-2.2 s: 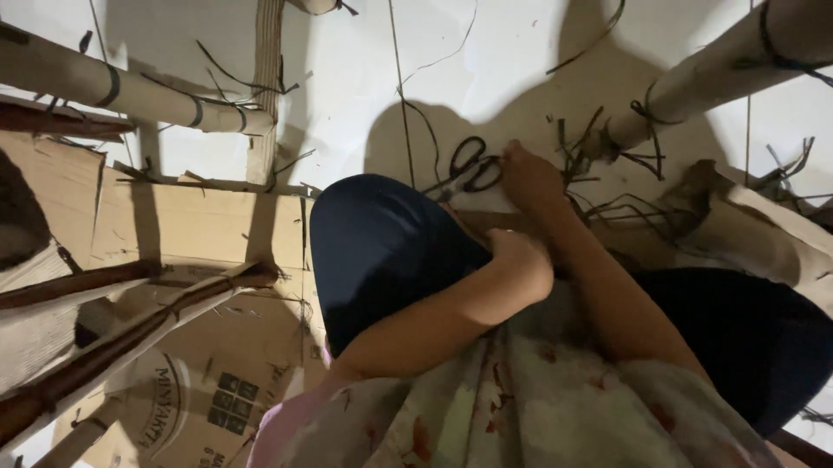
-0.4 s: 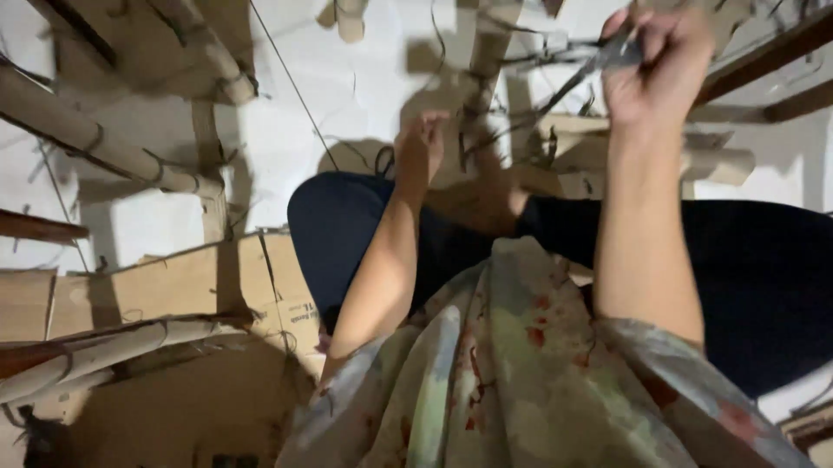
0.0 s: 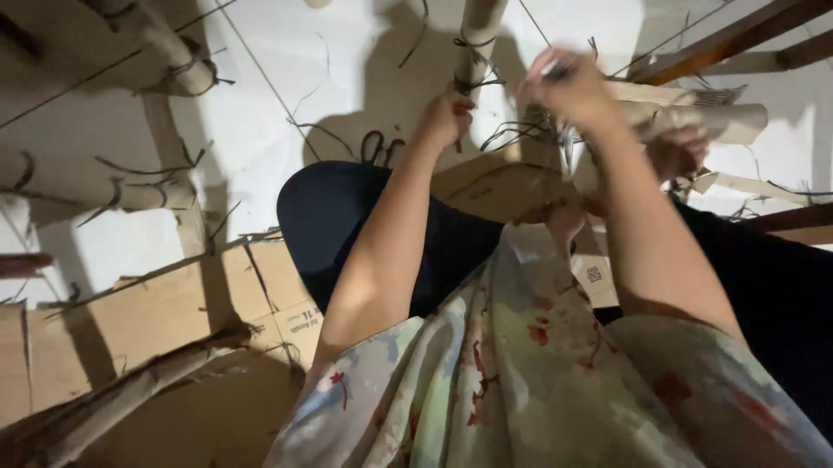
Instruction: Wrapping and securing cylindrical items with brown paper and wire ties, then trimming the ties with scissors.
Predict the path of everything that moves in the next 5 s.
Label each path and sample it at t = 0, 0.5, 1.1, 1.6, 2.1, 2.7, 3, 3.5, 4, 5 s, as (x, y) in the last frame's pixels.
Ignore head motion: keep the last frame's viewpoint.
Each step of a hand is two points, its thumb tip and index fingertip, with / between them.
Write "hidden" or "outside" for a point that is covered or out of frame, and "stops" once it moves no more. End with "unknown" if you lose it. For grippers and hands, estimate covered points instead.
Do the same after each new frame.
bundle of black ties: (553, 85) (519, 140) (590, 160) (760, 181) (822, 245) (666, 241) (640, 226) (643, 262) stops
curled brown cardboard sheet: (683, 124) (683, 124) (683, 124) (683, 124) (683, 124) (683, 124) (683, 124) (619, 118) (685, 124) outside
left hand: (462, 113)/(474, 112) (494, 130)/(494, 131) (531, 113)/(532, 118) (731, 172)/(739, 165) (791, 219)/(794, 214) (673, 194)/(659, 192) (595, 155)/(587, 157) (578, 78)/(584, 67) (681, 41)/(655, 50) (734, 252)/(760, 238)
right hand: (531, 89)/(529, 85) (501, 156)/(501, 158) (573, 151)/(577, 156) (687, 170)/(706, 160) (782, 254)/(781, 241) (650, 249)/(653, 248) (611, 236)/(624, 215) (587, 142)/(590, 103) (684, 120)/(703, 94) outside

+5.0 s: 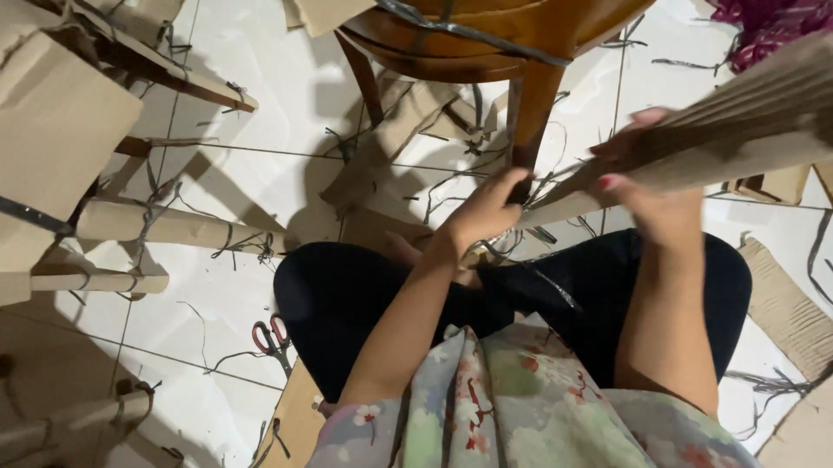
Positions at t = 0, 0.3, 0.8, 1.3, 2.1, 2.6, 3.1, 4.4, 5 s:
curled brown cardboard sheet: (696, 140) (694, 136) (642, 136) (570, 156) (537, 126) (527, 114) (529, 107) (537, 91) (533, 92)
left hand: (515, 208)/(530, 171) (502, 238)/(507, 227) (493, 251)/(490, 237) (516, 204)/(498, 199) (516, 179)/(508, 169) (521, 167)/(497, 149) (515, 165)/(478, 133) (498, 115)/(526, 88) (491, 119)/(535, 94)
right hand: (602, 178)/(631, 126) (650, 146)/(690, 115) (551, 172)/(602, 128) (541, 182)/(572, 149) (545, 148)/(559, 143) (532, 157)/(563, 127) (527, 144)/(571, 99) (546, 123)/(563, 74) (572, 122)/(569, 75)

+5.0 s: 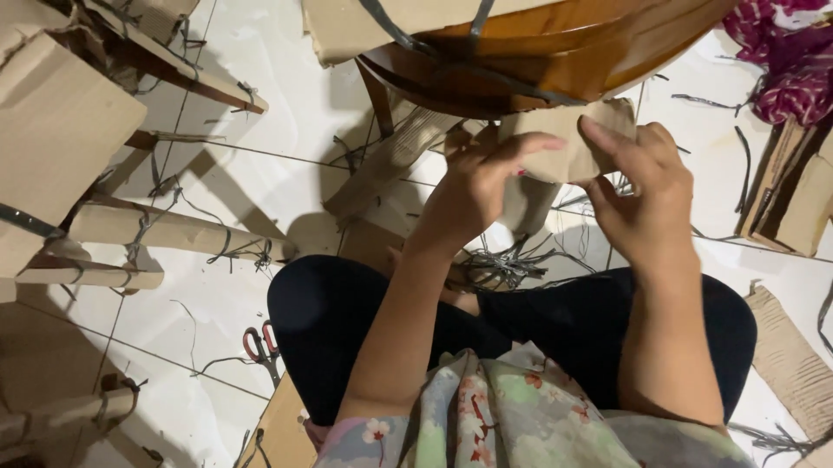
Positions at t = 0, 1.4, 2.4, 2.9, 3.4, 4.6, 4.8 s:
curled brown cardboard sheet: (553, 153) (554, 177) (552, 159) (546, 161) (540, 163) (553, 152) (555, 148)
left hand: (504, 160)/(553, 143) (508, 164)/(541, 155) (508, 125)/(504, 123) (500, 138)/(499, 136) (500, 136)/(500, 138) (538, 156)/(527, 128) (546, 152)/(533, 121)
right hand: (589, 169)/(589, 124) (576, 167)/(593, 157) (611, 106)/(598, 124) (600, 126)/(621, 111) (608, 115)/(608, 125) (562, 130)/(576, 114) (561, 125)/(561, 115)

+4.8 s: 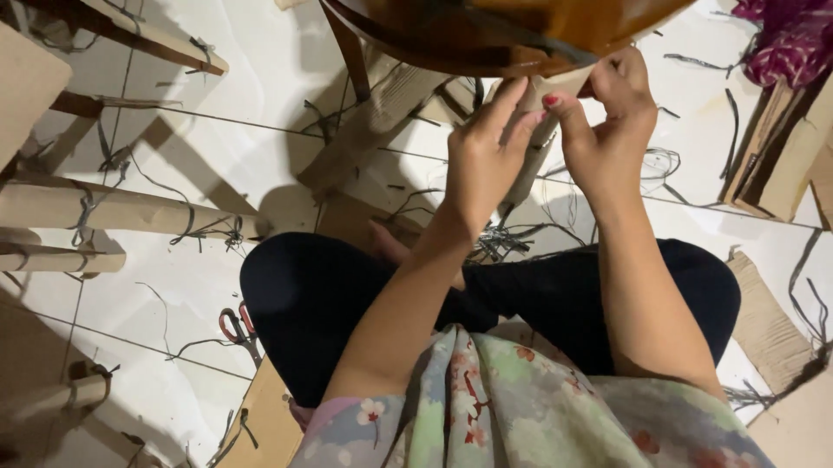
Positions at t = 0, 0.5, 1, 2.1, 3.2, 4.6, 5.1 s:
curled brown cardboard sheet: (547, 110) (548, 131) (536, 134) (550, 108) stops
single black tie: hidden hidden hidden (513, 196) (684, 104) (475, 111) (465, 125)
left hand: (536, 115)/(523, 79) (543, 125)/(510, 84) (534, 136)/(498, 97) (504, 192)/(505, 198) (456, 205)/(451, 218) (491, 106)/(502, 108) (452, 127)/(465, 139)
right hand: (556, 83)/(555, 72) (569, 166)/(565, 172) (470, 221)/(472, 212) (524, 196)/(522, 191) (751, 109)/(753, 110) (575, 96)/(571, 96) (572, 101)/(569, 104)

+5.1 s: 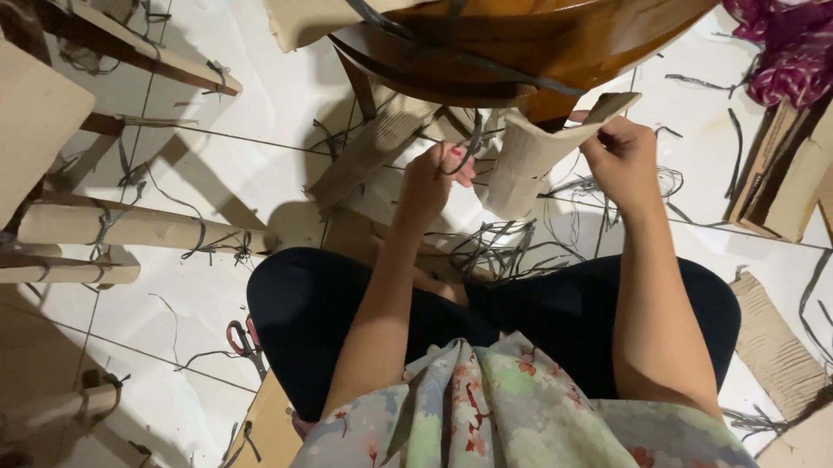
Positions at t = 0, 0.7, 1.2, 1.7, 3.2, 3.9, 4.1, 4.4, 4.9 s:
single black tie: (469, 146) (506, 150) (528, 166) (586, 132) (519, 147) (519, 143) (515, 143) (514, 143) (506, 143)
left hand: (456, 148)/(469, 159) (540, 175)/(542, 179) (577, 180)/(575, 185) (544, 158)/(542, 125) (540, 141)/(546, 136) (543, 138)/(545, 122) (539, 136)/(541, 125) (535, 133)/(543, 128) (535, 130)/(531, 115)
right hand: (574, 123)/(571, 127) (525, 139)/(560, 152) (546, 144)/(544, 139) (583, 123)/(551, 138) (563, 135)/(550, 149) (559, 138)/(555, 136) (564, 136)/(555, 134) (569, 136)/(554, 133) (553, 139)/(541, 147)

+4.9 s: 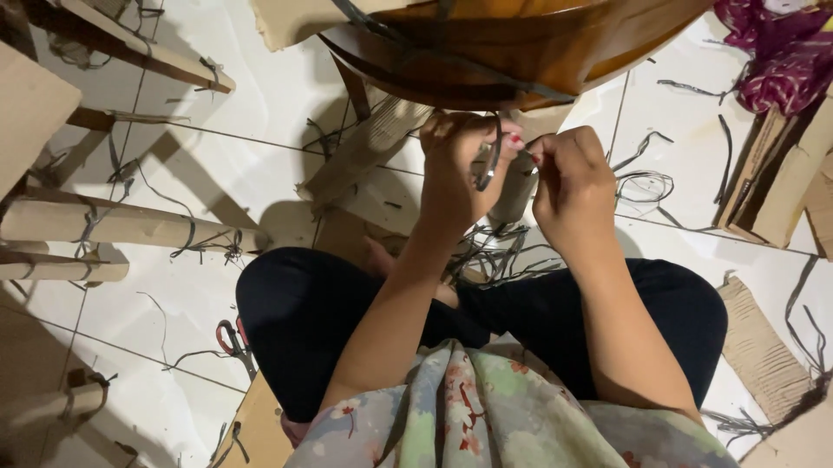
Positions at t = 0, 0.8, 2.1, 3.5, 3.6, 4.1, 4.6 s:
single black tie: (496, 151) (515, 147) (516, 167) (521, 159) (528, 158) (521, 149) (519, 144)
left hand: (525, 138)/(520, 124) (517, 175)/(532, 173) (488, 142)/(489, 154) (507, 147)/(505, 142) (520, 148)/(519, 151) (521, 156)/(523, 153) (520, 147)/(525, 141)
right hand: (542, 148)/(530, 155) (532, 154)/(528, 164) (507, 164)/(516, 169) (532, 162)/(541, 169) (536, 164)/(540, 172) (519, 158)/(522, 159) (534, 149)/(528, 150)

